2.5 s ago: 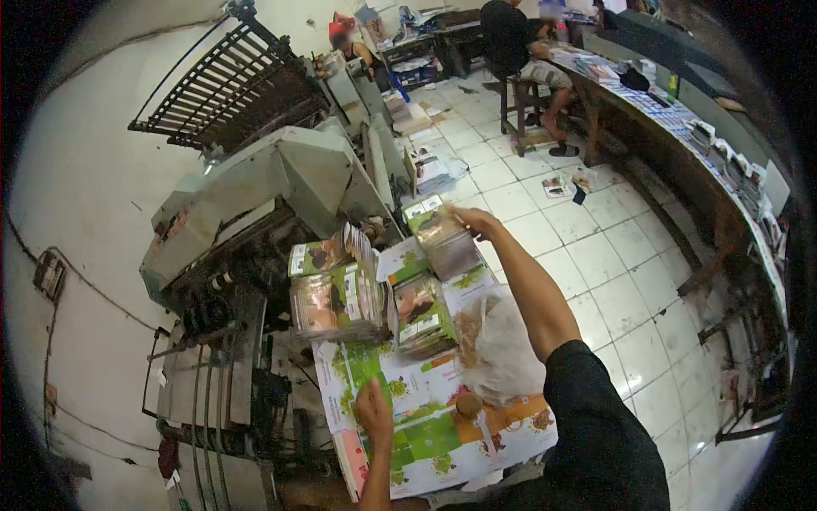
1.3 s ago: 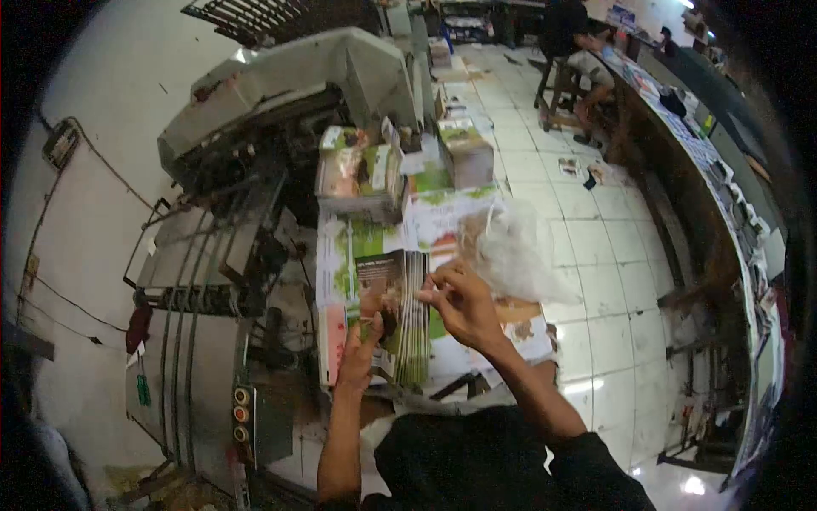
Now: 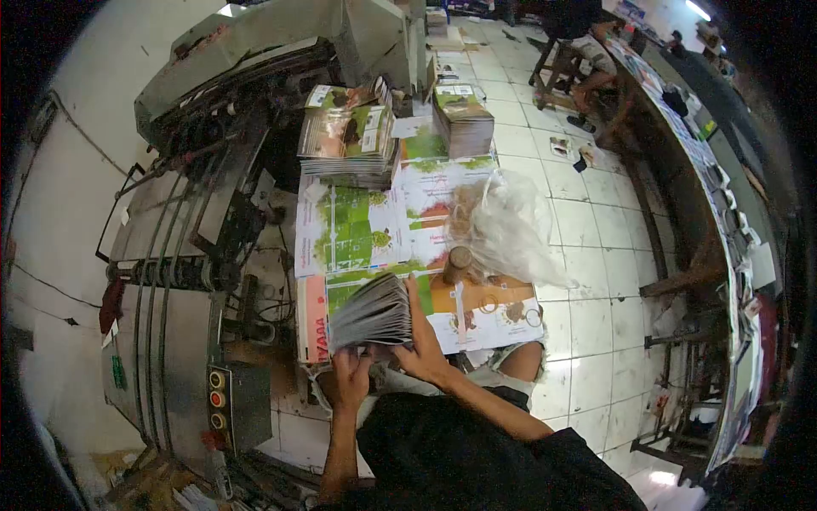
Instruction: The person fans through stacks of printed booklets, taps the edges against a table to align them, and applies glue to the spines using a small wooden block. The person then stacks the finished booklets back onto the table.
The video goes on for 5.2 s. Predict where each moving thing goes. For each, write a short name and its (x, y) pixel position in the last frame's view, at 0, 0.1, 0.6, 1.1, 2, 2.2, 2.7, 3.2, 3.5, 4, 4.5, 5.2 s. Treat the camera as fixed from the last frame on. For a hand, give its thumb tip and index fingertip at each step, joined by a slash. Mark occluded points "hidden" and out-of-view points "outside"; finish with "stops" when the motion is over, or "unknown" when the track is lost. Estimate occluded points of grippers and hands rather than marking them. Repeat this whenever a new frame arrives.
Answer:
left hand: (369, 348)/(360, 329) (375, 349)/(367, 336) (366, 340)/(363, 335) (365, 348)/(361, 346) (358, 354)/(349, 319) (364, 351)/(361, 331) (369, 351)/(343, 302) (376, 361)/(337, 303) (384, 370)/(336, 297) (392, 350)/(347, 292) (393, 366)/(317, 284) (395, 356)/(339, 302)
right hand: (393, 338)/(414, 277) (395, 339)/(415, 275) (414, 318)/(415, 255) (412, 334)/(414, 284) (436, 302)/(394, 295) (433, 296)/(389, 292) (415, 300)/(403, 293) (438, 290)/(405, 287) (443, 281)/(421, 277) (440, 287)/(428, 283) (450, 280)/(430, 277) (432, 284)/(420, 279)

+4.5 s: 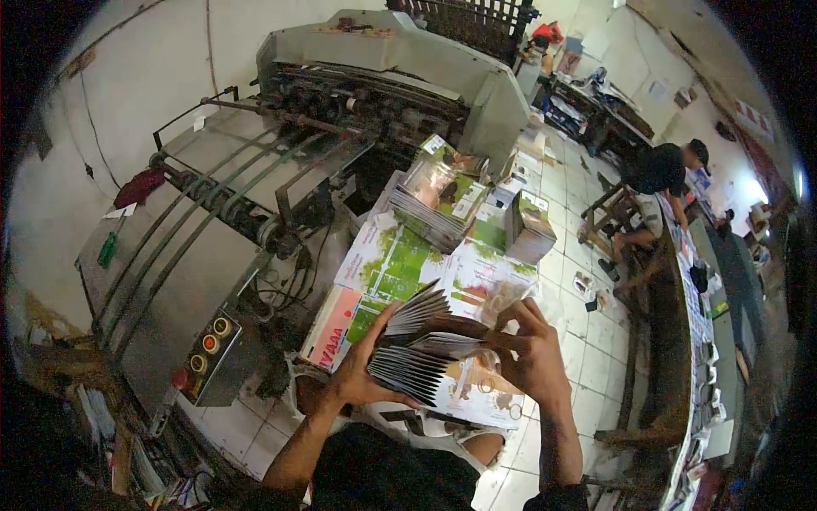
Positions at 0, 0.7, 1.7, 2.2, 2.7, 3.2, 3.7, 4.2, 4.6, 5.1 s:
single green printed booklet: (447, 340) (441, 332) (423, 342) (436, 253) (442, 187) stops
left hand: (416, 397)/(393, 301) (421, 389)/(402, 325) (414, 386)/(411, 357) (421, 372)/(399, 343) (423, 357)/(380, 304) (406, 372)/(402, 347) (396, 376)/(385, 341) (388, 368)/(397, 345) (394, 362)/(404, 347) (398, 362)/(402, 343)
right hand: (497, 348)/(486, 340) (474, 346)/(468, 338) (444, 342)/(438, 330) (482, 256)/(482, 230) (455, 282)/(415, 300) (446, 332)/(431, 318) (369, 362)/(399, 306) (457, 324)/(451, 302) (461, 317)/(449, 300) (454, 323)/(441, 304)

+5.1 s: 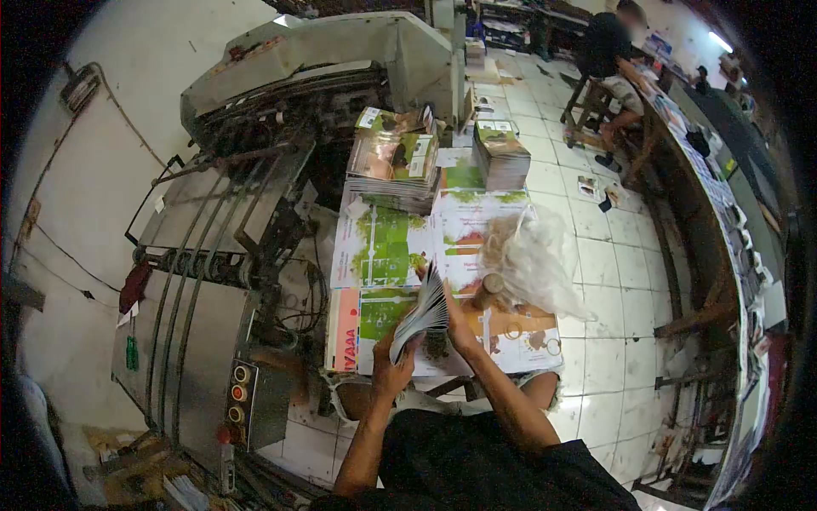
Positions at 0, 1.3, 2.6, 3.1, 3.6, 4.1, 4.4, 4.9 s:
stack of green printed booklets: (420, 317) (411, 325) (405, 319) (413, 322) (415, 318) (416, 322) (407, 323) (404, 327)
small round wooden block: (489, 289) (484, 290) (434, 355) (409, 263) (456, 318) (449, 253) (463, 245) (463, 245)
left hand: (414, 341)/(410, 322) (428, 353)/(392, 294) (426, 359)/(382, 294) (433, 364)/(394, 292) (436, 364)/(402, 288) (433, 365)/(399, 297) (412, 344)/(358, 304) (399, 342)/(363, 310)
right hand: (446, 285)/(431, 269) (482, 257)/(489, 260) (409, 336)/(426, 349) (395, 237)/(403, 256) (449, 294)/(452, 314) (435, 219)/(439, 237) (451, 286)/(471, 260) (414, 334)/(429, 307)

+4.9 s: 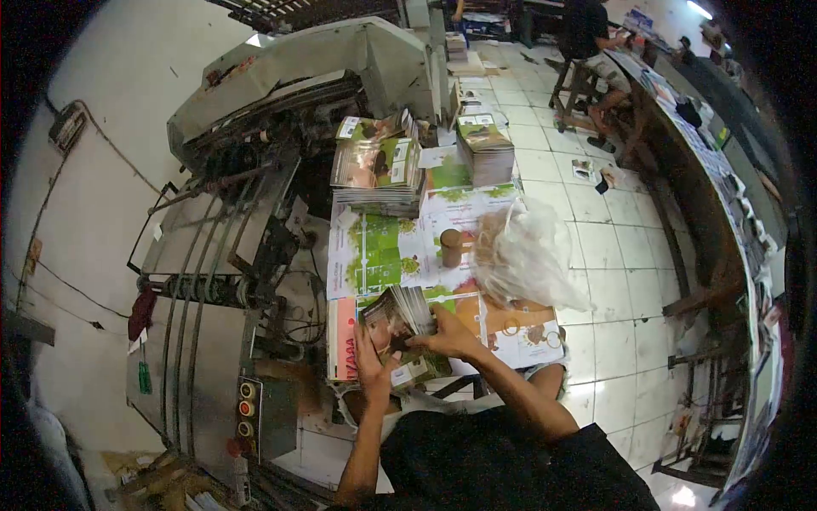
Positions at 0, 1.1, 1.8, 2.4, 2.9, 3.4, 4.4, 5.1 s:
stack of green printed booklets: (400, 332) (407, 328) (433, 382) (442, 387) (397, 350) (410, 322) (403, 338) (391, 346)
left hand: (395, 348)/(358, 319) (415, 346)/(408, 342) (435, 370)/(425, 371) (431, 370)/(427, 373) (438, 362)/(427, 350) (408, 338)/(393, 327) (402, 354)/(393, 339) (388, 354)/(355, 333)
right hand: (411, 339)/(424, 310) (448, 318)/(424, 284) (479, 296)/(457, 341) (499, 289)/(465, 340) (452, 317)/(440, 324) (441, 339)/(439, 303) (439, 362)/(441, 333) (522, 333)/(517, 319)

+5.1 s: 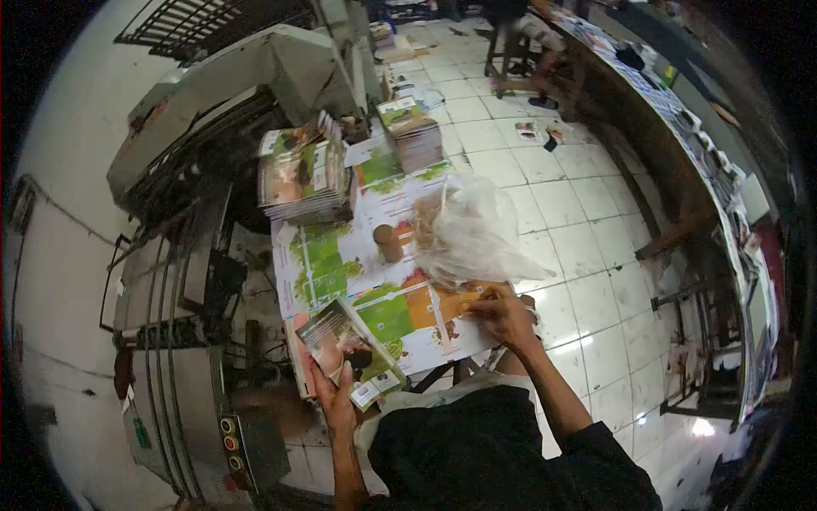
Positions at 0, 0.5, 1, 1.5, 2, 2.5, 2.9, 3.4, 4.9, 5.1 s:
stack of green printed booklets: (350, 354) (377, 357) (391, 385) (391, 393) (309, 293) (310, 282) stops
left hand: (345, 364)/(312, 349) (362, 378)/(343, 354) (359, 411)/(362, 366) (359, 422)/(359, 385) (301, 302)/(294, 284) (96, 351)/(71, 339) unknown
right hand: (480, 315)/(470, 302) (444, 299)/(435, 292) (406, 402)/(373, 347) (431, 415)/(400, 351) (411, 330)/(414, 319) (358, 231)/(363, 220) (313, 166)/(349, 151) (314, 174)/(344, 159) (306, 167)/(336, 136) (311, 166)/(336, 157)

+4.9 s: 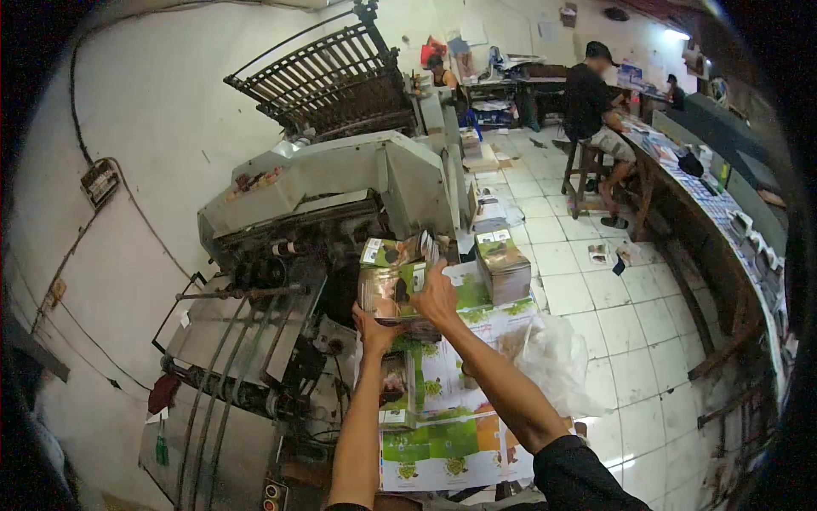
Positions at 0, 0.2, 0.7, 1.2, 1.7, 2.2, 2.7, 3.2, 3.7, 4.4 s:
stack of green printed booklets: (393, 291) (393, 295) (405, 294) (412, 288) (430, 398) (452, 437) (462, 450) (465, 466) (468, 475) (464, 502)
left hand: (408, 318)/(360, 297) (408, 319)/(355, 300) (409, 319)/(353, 297) (402, 318)/(366, 294) (408, 414)/(414, 400) (441, 466)/(443, 442) (456, 461)/(442, 440) (451, 467)/(447, 460) (463, 464)/(455, 460) (462, 483)/(465, 470)
right hand: (410, 289)/(440, 265) (413, 287)/(435, 282) (433, 276)/(436, 280) (447, 265)/(464, 270) (475, 425)/(486, 399) (510, 412)/(488, 397) (487, 418)/(467, 407) (490, 437)/(472, 419) (514, 425)/(479, 448) (512, 457)/(466, 467)

